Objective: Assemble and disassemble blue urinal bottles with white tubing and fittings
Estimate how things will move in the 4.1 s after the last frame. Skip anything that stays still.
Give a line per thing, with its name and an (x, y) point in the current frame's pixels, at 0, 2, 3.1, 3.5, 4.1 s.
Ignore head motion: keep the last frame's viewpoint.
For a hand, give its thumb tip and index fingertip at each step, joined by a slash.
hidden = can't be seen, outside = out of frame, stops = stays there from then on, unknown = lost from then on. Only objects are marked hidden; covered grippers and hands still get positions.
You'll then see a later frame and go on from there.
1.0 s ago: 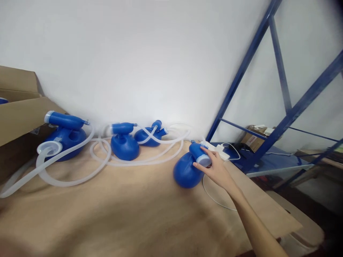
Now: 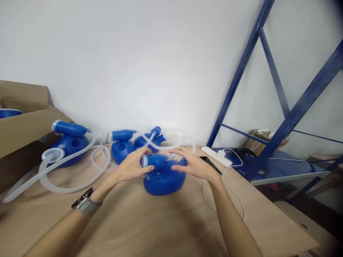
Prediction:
blue urinal bottle with handle: (164, 181) (175, 183) stops
blue funnel receiver with clip: (156, 162) (96, 134) (149, 160) (149, 161) (167, 154)
white corrugated hose with screw cap: (180, 138) (183, 138) (211, 129) (210, 129) (213, 135)
translucent white lid: (144, 162) (60, 132) (121, 151) (132, 155) (131, 184)
left hand: (155, 165)/(152, 155) (84, 135)/(77, 114) (140, 147)/(144, 154) (135, 141)/(140, 149) (138, 153)/(136, 156)
right hand: (170, 166)/(165, 153) (213, 157)/(210, 139) (154, 165)/(149, 149) (152, 165)/(149, 148) (162, 161)/(163, 143)

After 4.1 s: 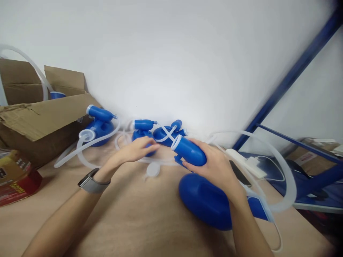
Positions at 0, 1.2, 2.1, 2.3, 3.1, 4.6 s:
blue funnel receiver with clip: (190, 151) (186, 157) (164, 150) (165, 149) (168, 146) (172, 154)
white corrugated hose with screw cap: (257, 138) (252, 131) (260, 131) (262, 131) (260, 134) (279, 131)
white gasket ring: (176, 143) (150, 177) stops
right hand: (185, 159)/(188, 138) (183, 165)/(184, 142) (187, 148)/(184, 148) (189, 147)/(186, 149) (190, 151)/(188, 141) (188, 164)/(186, 164)

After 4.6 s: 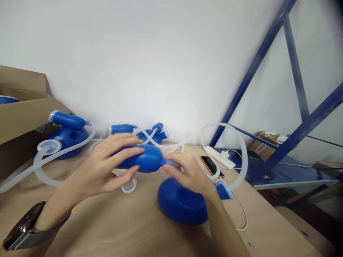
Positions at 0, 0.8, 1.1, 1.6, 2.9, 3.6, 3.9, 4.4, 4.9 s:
blue urinal bottle with handle: (184, 201) (184, 201) (184, 201) (184, 201) (169, 215) (167, 214) stops
blue funnel receiver with clip: (140, 158) (123, 163) (120, 175) (98, 176) (97, 187) stops
white corrugated hose with screw cap: (230, 128) (222, 131) (219, 133) (227, 128) (195, 137) (195, 132) (194, 130) (192, 130) (190, 133)
left hand: (136, 164)/(145, 151) (148, 178)/(140, 169) (141, 190)/(130, 188) (121, 169)/(117, 168) (170, 198)/(181, 185) (167, 196)/(178, 182) (166, 194)/(176, 181) stops
right hand: (161, 166)/(161, 166) (144, 182)/(150, 177) (138, 191)/(145, 182) (161, 165)/(162, 149) (188, 181)/(188, 182) (192, 155)/(189, 161) (188, 175)/(190, 161) (188, 172)/(186, 170) (188, 167)/(186, 168)

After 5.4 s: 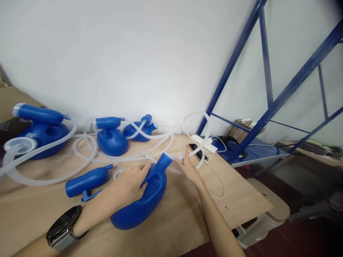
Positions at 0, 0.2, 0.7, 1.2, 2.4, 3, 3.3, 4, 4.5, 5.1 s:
blue urinal bottle with handle: (142, 198) (133, 203) (132, 206) (131, 209) (133, 211) (124, 221) (114, 228) (109, 232) (104, 225) (112, 199)
white corrugated hose with screw cap: (196, 116) (182, 124) (177, 129) (177, 129) (177, 129) (177, 129) (177, 129) (177, 129) (177, 129) (180, 134)
white gasket ring: (118, 173) (118, 173) (118, 173) (118, 173) (118, 173) (118, 173) (118, 173) (119, 173) (132, 174) (132, 174)
white gasket ring: hidden hidden hidden hidden hidden (165, 155) (128, 169) (139, 171) (146, 172) (146, 172)
left hand: (144, 182)/(151, 170) (138, 188)/(145, 174) (140, 193)/(146, 174) (140, 200)/(146, 174) (142, 204)/(148, 175) (138, 226)/(141, 186) (119, 238)/(127, 199) (104, 243)/(123, 202) (99, 220)/(118, 198) (118, 189)/(127, 171)
right hand: (175, 156)/(186, 145) (174, 164)/(182, 148) (158, 153)/(167, 164) (158, 154)/(167, 165) (164, 155)/(171, 166) (164, 146)/(169, 157) (125, 169)/(132, 173) (119, 181)/(120, 178) (141, 181)/(138, 167) (184, 165)/(186, 160)

